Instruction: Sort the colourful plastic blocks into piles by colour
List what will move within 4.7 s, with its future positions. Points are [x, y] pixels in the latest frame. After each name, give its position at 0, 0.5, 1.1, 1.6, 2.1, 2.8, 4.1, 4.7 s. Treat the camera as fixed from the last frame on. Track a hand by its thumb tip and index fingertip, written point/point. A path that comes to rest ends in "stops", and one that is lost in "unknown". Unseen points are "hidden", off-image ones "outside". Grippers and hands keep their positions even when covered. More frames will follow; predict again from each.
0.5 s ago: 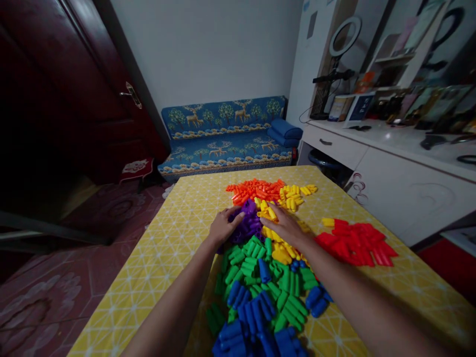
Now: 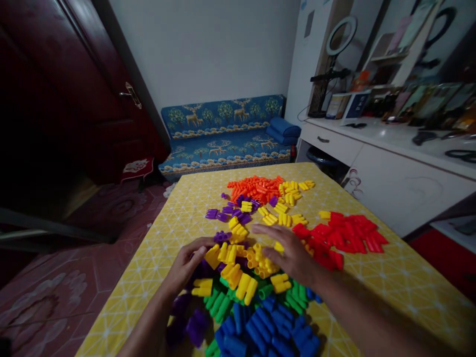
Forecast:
pile of colourful plastic blocks: [253, 263] [260, 261] [243, 267] [247, 249] [250, 243] [246, 247] [254, 249] [245, 245]
left hand: [207, 246]/[217, 242] [211, 253]/[214, 239] [217, 235]/[227, 227] [241, 197]/[237, 186] [249, 204]/[245, 198] [231, 221]/[234, 220] unknown
right hand: [266, 243]/[257, 223] [321, 231]/[316, 220] [238, 238]/[234, 225] [266, 190]/[266, 185] [247, 202]/[250, 193] [287, 180]/[289, 179] [252, 178]/[255, 175] [241, 204]/[238, 204]

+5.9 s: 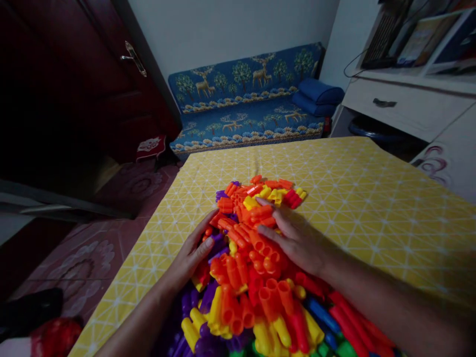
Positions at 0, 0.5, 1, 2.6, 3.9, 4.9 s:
pile of colourful plastic blocks: [253, 266] [236, 344] [256, 334] [244, 299] [242, 317] [231, 284]
left hand: [214, 236]/[216, 211] [146, 334]/[166, 267] outside/[157, 331] [178, 286]/[182, 249] outside outside
right hand: [259, 231]/[257, 200] outside outside unknown

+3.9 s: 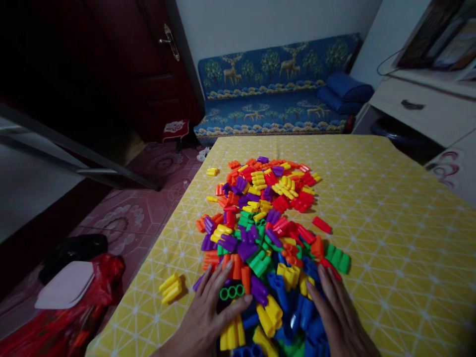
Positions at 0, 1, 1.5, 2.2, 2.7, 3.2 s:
pile of colourful plastic blocks: [264, 243] [260, 221] [257, 212] [264, 222] [260, 224] [255, 228]
left hand: outside/[247, 300] [191, 322]/[191, 259] [215, 253]/[219, 237] [226, 168]/[227, 165] [246, 168]/[251, 164] [235, 256]/[241, 224]

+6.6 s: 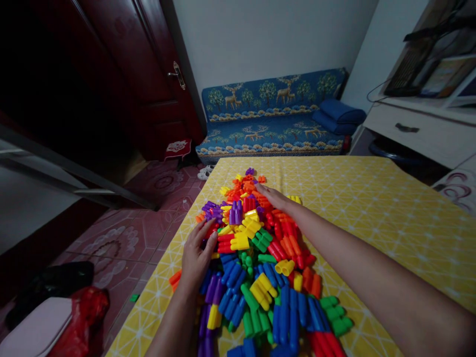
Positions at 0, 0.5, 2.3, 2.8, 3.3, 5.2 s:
pile of colourful plastic blocks: [253, 258] [252, 265] [241, 269] [246, 260] [267, 270] [272, 250]
left hand: [215, 232]/[215, 220] [206, 229]/[210, 218] [170, 264]/[163, 242] [209, 212]/[215, 203] [284, 238]/[276, 211] [275, 184]/[277, 183]
right hand: [257, 182]/[253, 184] [285, 215]/[276, 204] [299, 337]/[324, 286] [287, 236]/[297, 216] [317, 230]/[312, 214] [342, 233]/[326, 219]

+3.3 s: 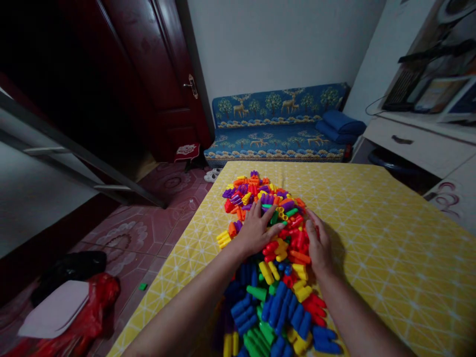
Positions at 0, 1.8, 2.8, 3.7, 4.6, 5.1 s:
pile of colourful plastic blocks: [268, 253] [271, 241] [266, 260] [268, 241] [271, 243] [266, 242]
left hand: [282, 226]/[276, 206] [276, 183]/[278, 184] outside/[217, 292] [262, 299]/[261, 264] [249, 243]/[244, 206] [240, 204]/[241, 194]
right hand: [310, 221]/[308, 210] [331, 225]/[319, 215] [311, 311]/[323, 261] [280, 289]/[282, 252] [320, 228]/[323, 213] [299, 210]/[300, 198]

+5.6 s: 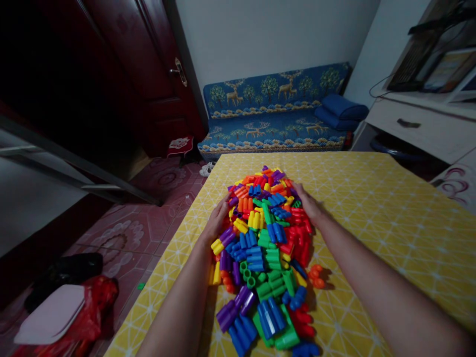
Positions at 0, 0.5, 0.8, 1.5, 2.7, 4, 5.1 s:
left hand: [227, 202]/[232, 193] [214, 209]/[224, 202] [211, 245]/[217, 233] [204, 240]/[214, 235] [215, 242]/[218, 237] [210, 248]/[213, 234] [263, 269]/[257, 239]
right hand: [301, 183]/[289, 182] [309, 232]/[310, 215] [326, 281]/[326, 251] [332, 275]/[319, 252] [329, 290]/[326, 258] [295, 238]/[301, 218] [284, 240]/[280, 229]

